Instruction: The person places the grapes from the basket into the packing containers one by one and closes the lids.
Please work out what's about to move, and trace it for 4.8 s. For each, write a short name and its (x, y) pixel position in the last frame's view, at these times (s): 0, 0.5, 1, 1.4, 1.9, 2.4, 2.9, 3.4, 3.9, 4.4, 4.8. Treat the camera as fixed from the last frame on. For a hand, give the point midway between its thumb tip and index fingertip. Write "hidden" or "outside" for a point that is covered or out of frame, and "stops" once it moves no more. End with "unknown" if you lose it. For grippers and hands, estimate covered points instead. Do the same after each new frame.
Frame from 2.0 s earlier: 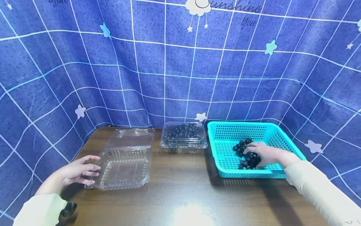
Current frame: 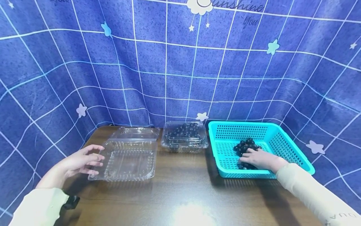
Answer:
clear plastic clamshell container: (130, 155) (132, 152) (134, 150) (137, 149) (142, 149) (148, 150) (154, 149) (160, 148) (166, 149) (173, 153) (177, 155)
large bunch of dark grapes: (248, 165) (248, 165) (248, 165) (248, 165) (249, 165) (250, 163) (250, 157) (249, 151) (247, 144) (246, 136) (242, 132)
left hand: (99, 153) (99, 149) (101, 147) (104, 146) (107, 145) (114, 144) (119, 142) (126, 142) (131, 145) (138, 148) (142, 150)
right hand: (241, 161) (241, 160) (242, 160) (243, 161) (245, 161) (248, 159) (250, 154) (251, 149) (251, 141) (249, 134) (245, 131)

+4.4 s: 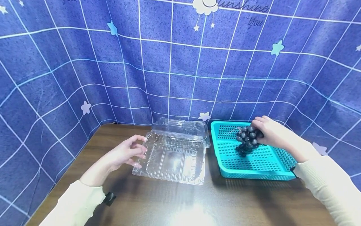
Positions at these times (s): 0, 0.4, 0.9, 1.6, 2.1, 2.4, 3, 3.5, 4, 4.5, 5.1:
clear plastic clamshell container: (175, 152) (179, 154) (182, 155) (186, 155) stops
large bunch of dark grapes: (249, 136) (246, 132) (238, 133) (225, 139) (218, 144) (213, 149) (204, 160) (200, 168) (196, 173) (191, 177) (187, 178)
left hand: (141, 146) (146, 148) (149, 153) (154, 159) (156, 161) (157, 163) (158, 165) stops
right hand: (252, 134) (248, 131) (242, 132) (227, 137) (221, 142) (215, 148) (206, 160) (203, 168) (199, 173) (192, 174) (186, 174)

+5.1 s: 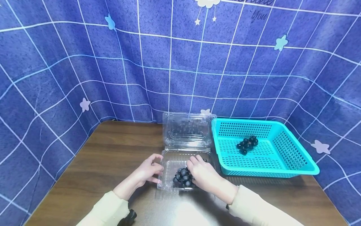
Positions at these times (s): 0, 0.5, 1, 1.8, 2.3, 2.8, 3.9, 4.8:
right hand: (187, 173) (183, 173) (182, 173) (184, 175) (191, 166) (202, 156) (222, 133) (231, 128)

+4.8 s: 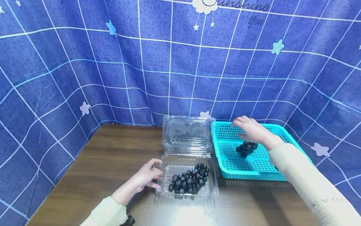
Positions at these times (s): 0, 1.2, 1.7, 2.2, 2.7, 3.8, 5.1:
small bunch of dark grapes: (246, 148) (246, 148) (244, 148) (243, 149) (243, 148) (246, 149) (241, 141)
right hand: (230, 131) (239, 144) (241, 150) (241, 152) (241, 150) (243, 150) (237, 142)

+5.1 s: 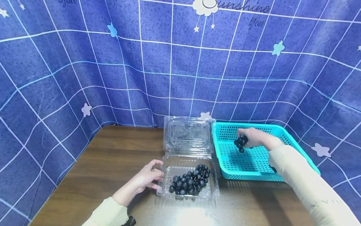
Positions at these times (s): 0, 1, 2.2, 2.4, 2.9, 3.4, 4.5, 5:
small bunch of dark grapes: (241, 143) (233, 141) (221, 143) (218, 144) (211, 148) (203, 152) (188, 163) (184, 165)
right hand: (238, 142) (231, 140) (218, 143) (216, 144) (207, 148) (199, 152) (184, 163) (181, 164)

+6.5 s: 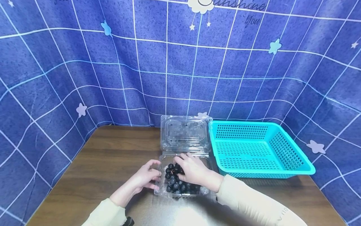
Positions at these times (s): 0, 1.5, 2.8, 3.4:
right hand: (172, 169) (189, 157) (210, 161) (214, 171)

